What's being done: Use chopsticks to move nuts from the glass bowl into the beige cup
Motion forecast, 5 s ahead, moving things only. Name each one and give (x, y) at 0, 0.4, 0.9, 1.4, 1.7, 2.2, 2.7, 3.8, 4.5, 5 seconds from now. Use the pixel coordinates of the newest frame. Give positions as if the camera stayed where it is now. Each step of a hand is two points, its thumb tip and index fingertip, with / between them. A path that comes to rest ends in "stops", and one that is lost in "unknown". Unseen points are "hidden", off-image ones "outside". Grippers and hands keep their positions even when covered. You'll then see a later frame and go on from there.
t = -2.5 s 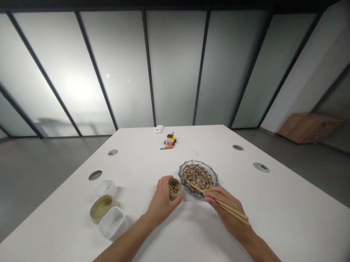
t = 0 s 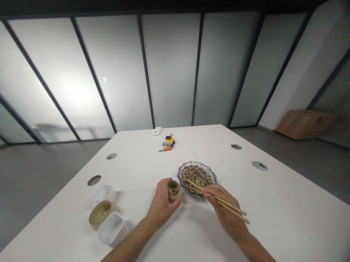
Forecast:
pair of wooden chopsticks: (217, 199) (211, 196) (211, 197) (213, 198) (214, 197) (214, 199) (213, 200) (218, 205) (206, 190) (210, 194)
right hand: (205, 192)/(201, 194) (201, 190)/(197, 192) (200, 191)/(196, 193) (202, 192)/(198, 194) (203, 191)/(200, 195) (203, 192)/(200, 196) (202, 194)/(199, 197) (206, 197)/(200, 199) (198, 185)/(196, 189) (200, 188)/(198, 191)

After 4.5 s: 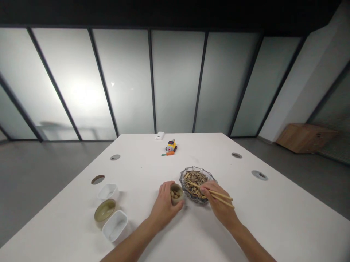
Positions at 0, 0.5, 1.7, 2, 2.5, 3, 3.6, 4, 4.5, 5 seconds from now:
pair of wooden chopsticks: (209, 192) (213, 196) (212, 197) (211, 197) (213, 196) (213, 198) (217, 200) (215, 200) (213, 201) (221, 197)
right hand: (202, 187)/(199, 191) (204, 190)/(201, 194) (204, 192)/(199, 194) (203, 192)/(199, 195) (205, 191)/(202, 196) (206, 192)/(202, 198) (209, 193)/(204, 199) (208, 193)/(203, 200) (206, 195)/(202, 203) (213, 189)/(207, 194)

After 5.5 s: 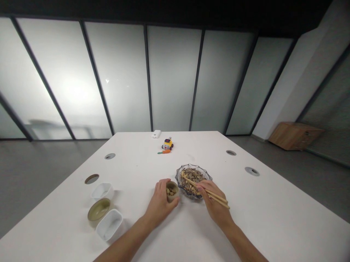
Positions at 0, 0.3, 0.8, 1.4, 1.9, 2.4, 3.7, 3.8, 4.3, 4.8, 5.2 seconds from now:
pair of wooden chopsticks: (205, 191) (209, 188) (205, 191) (231, 186) (226, 188) (226, 187) (225, 187) (228, 186) (227, 196) (219, 196) (221, 196)
right hand: (198, 186)/(194, 188) (202, 183)/(198, 185) (198, 187)/(193, 188) (225, 174)/(220, 185) (217, 178)/(215, 188) (218, 175)/(216, 185) (216, 175)/(215, 187) (219, 175)/(216, 185) (216, 186)/(210, 191) (208, 188)/(207, 198) (209, 187)/(206, 195)

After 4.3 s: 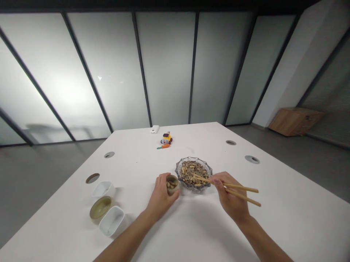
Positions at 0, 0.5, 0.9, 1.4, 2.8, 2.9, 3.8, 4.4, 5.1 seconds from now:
pair of wooden chopsticks: (225, 186) (218, 187) (219, 186) (214, 187) (217, 182) (217, 182) (216, 182) (209, 182) (217, 180)
right hand: (214, 177)/(209, 182) (206, 179)/(206, 189) (207, 178)/(205, 186) (203, 182)/(202, 189) (206, 175)/(204, 181) (207, 175)/(204, 180) (211, 174)/(204, 178) (200, 178)/(197, 181) (211, 174)/(205, 177)

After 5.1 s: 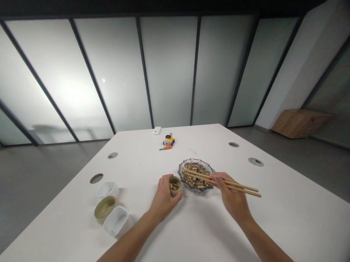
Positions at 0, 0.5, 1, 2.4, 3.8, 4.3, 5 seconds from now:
pair of wooden chopsticks: (221, 182) (217, 185) (215, 188) (221, 186) (211, 189) (212, 189) (207, 190)
right hand: (215, 175)/(209, 179) (209, 179)/(205, 184) (205, 183)/(202, 187) (212, 179)/(206, 182) (202, 184)/(198, 187) (203, 184)/(199, 187) (198, 188)/(194, 190)

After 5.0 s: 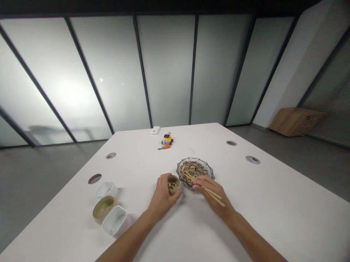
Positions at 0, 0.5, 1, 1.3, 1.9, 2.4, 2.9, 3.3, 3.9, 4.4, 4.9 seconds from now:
pair of wooden chopsticks: (204, 188) (206, 185) (206, 185) (207, 186) (207, 185) (208, 184) (209, 186) (216, 182) (229, 178) (225, 181) (224, 180)
right hand: (195, 186)/(191, 188) (198, 183)/(195, 185) (198, 182)/(196, 186) (199, 182)/(196, 186) (199, 182)/(196, 184) (200, 181)/(197, 185) (200, 183)/(197, 186) (207, 176)/(202, 179) (222, 170)/(218, 179) (214, 174)/(213, 183) (213, 175)/(211, 180)

